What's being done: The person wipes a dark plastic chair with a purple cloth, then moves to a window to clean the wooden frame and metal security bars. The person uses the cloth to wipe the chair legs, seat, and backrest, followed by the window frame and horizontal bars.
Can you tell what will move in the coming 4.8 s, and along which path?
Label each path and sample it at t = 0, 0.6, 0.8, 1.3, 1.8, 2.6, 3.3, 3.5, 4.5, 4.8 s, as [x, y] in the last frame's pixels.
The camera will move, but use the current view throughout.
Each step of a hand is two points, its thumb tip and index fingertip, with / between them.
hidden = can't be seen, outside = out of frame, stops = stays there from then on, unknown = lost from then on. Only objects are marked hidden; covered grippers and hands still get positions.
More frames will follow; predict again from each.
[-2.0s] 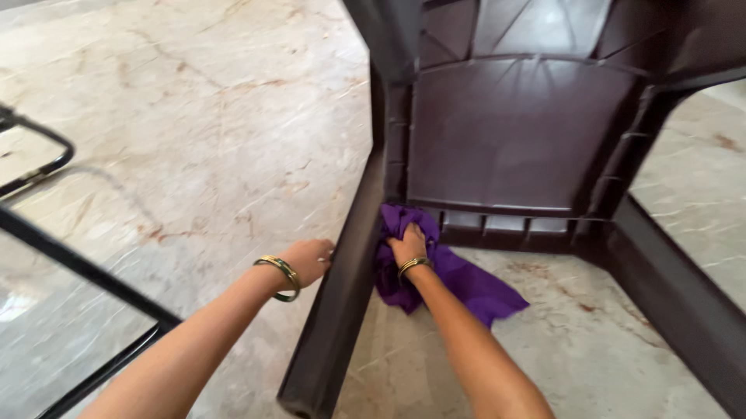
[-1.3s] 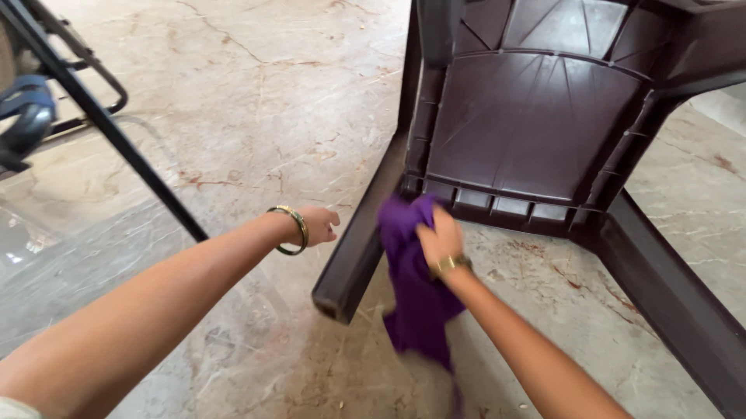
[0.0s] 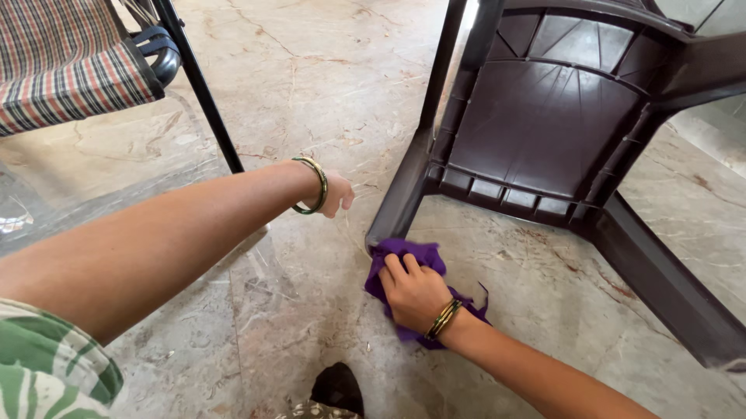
dark plastic armchair: [542, 128] [542, 128] [542, 128] [542, 128] [542, 128] [542, 128] [571, 107] [565, 109] [546, 131] [546, 131]
purple cloth: [408, 279] [616, 412] outside [693, 408] outside outside outside outside outside outside
left hand: [325, 216]/[343, 208] [439, 253]/[453, 246] [480, 257]/[493, 246] [484, 257]/[497, 249] [466, 260]/[478, 251] [516, 196]/[524, 185] outside outside outside [587, 74]/[586, 58]
right hand: [394, 294]/[388, 275] [702, 407]/[723, 402] outside [713, 395]/[741, 392] outside outside outside outside outside outside

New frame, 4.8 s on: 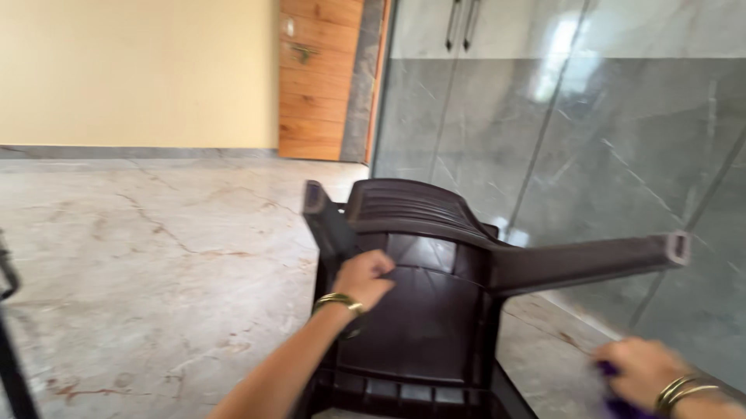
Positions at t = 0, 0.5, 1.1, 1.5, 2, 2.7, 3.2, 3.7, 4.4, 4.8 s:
purple cloth: [618, 396] [272, 240] [337, 362] [336, 278] outside [345, 410] [317, 345] [346, 401] [375, 357] [417, 370]
left hand: [394, 280]/[391, 266] [267, 227]/[276, 197] [239, 229]/[262, 211] [227, 265]/[246, 249] [255, 324]/[268, 311] [300, 330]/[303, 307] [287, 328]/[290, 302] [284, 328]/[291, 308] [293, 332]/[301, 309] [283, 331]/[292, 314]
right hand: [624, 383]/[603, 364] [265, 196]/[266, 152] [331, 230]/[362, 244] [307, 263]/[281, 232] outside [358, 375]/[368, 358] [308, 305]/[313, 291] [372, 386]/[365, 384] [367, 362]/[356, 359] [401, 362]/[404, 358]

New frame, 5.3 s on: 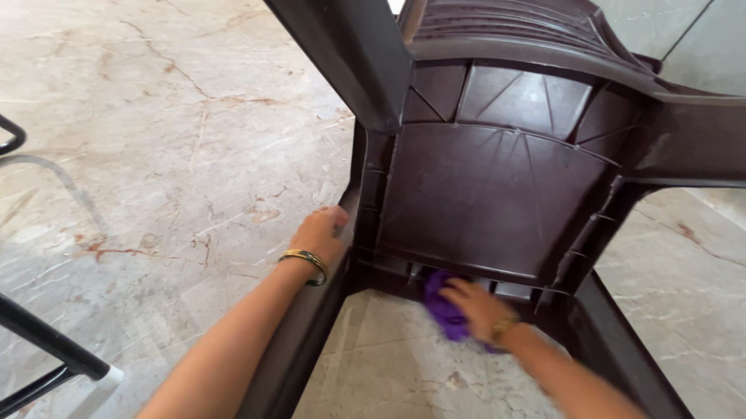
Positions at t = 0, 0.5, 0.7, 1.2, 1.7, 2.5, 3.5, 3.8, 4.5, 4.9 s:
dark plastic armchair: [490, 198] [490, 198] [490, 198] [490, 198] [508, 127] [565, 118] [581, 108] [602, 88] outside outside
purple cloth: [449, 305] [415, 365] [473, 310] [745, 237] outside hidden outside outside outside hidden
left hand: [330, 237]/[343, 221] [350, 242]/[362, 221] [383, 233]/[379, 221] [277, 4]/[295, 29] [384, 34]/[371, 70] outside outside outside outside outside
right hand: [461, 318]/[437, 286] [417, 327]/[402, 324] [479, 261]/[473, 252] outside outside outside outside outside outside unknown

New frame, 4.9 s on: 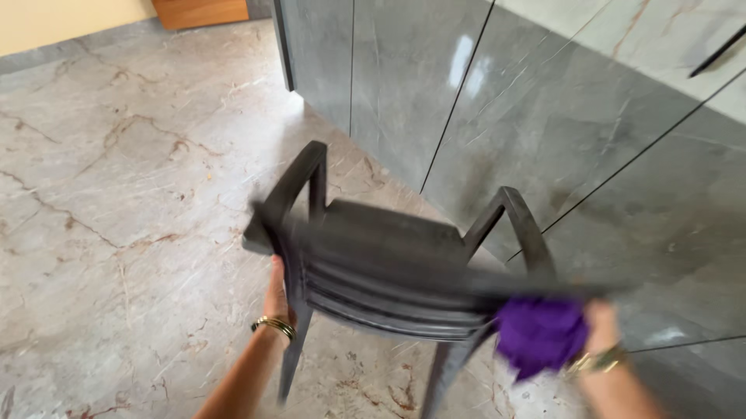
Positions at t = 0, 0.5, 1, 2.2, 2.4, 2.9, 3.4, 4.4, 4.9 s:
dark plastic armchair: [396, 268] [352, 284] [260, 340] [340, 312] [469, 347] hidden hidden hidden outside
purple cloth: [540, 335] outside hidden outside outside hidden hidden hidden outside
left hand: [270, 251]/[287, 258] [293, 355]/[222, 340] [130, 311]/[42, 285] [249, 334]/[226, 296] [330, 290]/[321, 255] outside unknown
right hand: [573, 284]/[559, 291] [326, 410]/[326, 384] outside outside outside unknown

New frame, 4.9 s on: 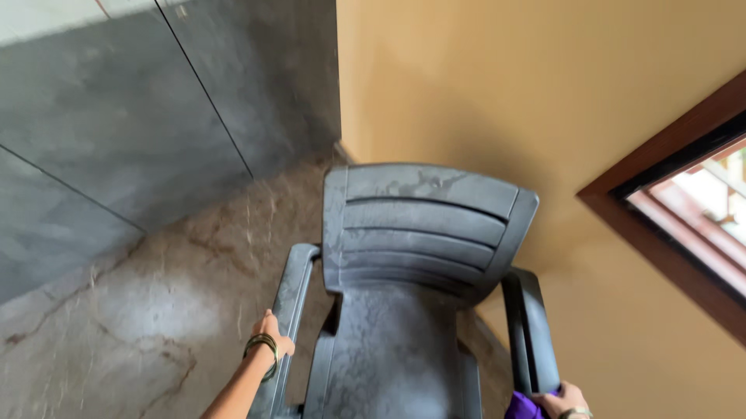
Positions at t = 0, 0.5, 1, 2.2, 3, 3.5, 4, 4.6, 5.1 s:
dark plastic armchair: [402, 303] [383, 290] [288, 303] [297, 338] hidden hidden hidden hidden hidden
purple cloth: [525, 407] [526, 385] [419, 307] outside hidden hidden hidden hidden hidden
gray plastic armchair: [402, 320] [383, 308] [298, 316] [406, 377] hidden hidden hidden hidden hidden
left hand: [291, 350]/[266, 309] [280, 351]/[259, 332] [217, 321]/[204, 289] [740, 406]/outside unknown
right hand: [528, 394]/[545, 387] [512, 348]/[530, 343] [424, 269]/[426, 261] outside unknown

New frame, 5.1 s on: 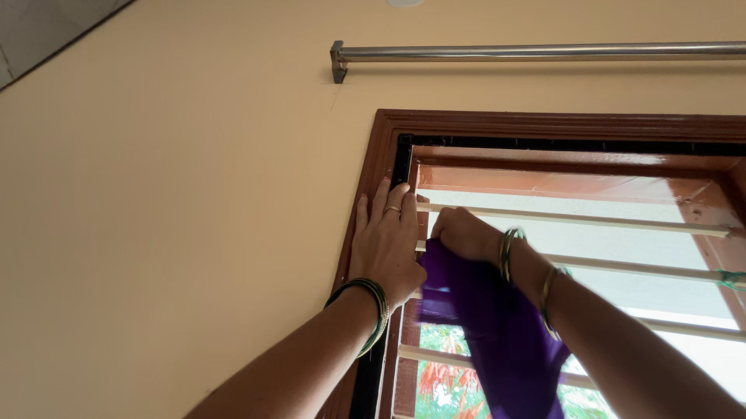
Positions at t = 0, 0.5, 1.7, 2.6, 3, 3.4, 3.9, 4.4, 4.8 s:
purple cloth: [490, 320] [493, 295] outside outside [594, 219] outside [499, 160] [435, 257] [488, 384]
left hand: [408, 266]/[407, 194] [405, 264]/[406, 197] [438, 297]/[446, 221] [503, 304]/[484, 255] [477, 276]/[472, 250] [431, 241]/[444, 214] [435, 259]/[439, 214] [370, 223]/[368, 229] [296, 248]/[292, 258]
right hand: [447, 239]/[435, 248] [426, 189]/[419, 162] outside/[717, 214] outside [501, 177]/[476, 138] [745, 129]/[719, 109] [388, 129]/[365, 117] [382, 168]/[366, 169] [456, 313]/[414, 289]

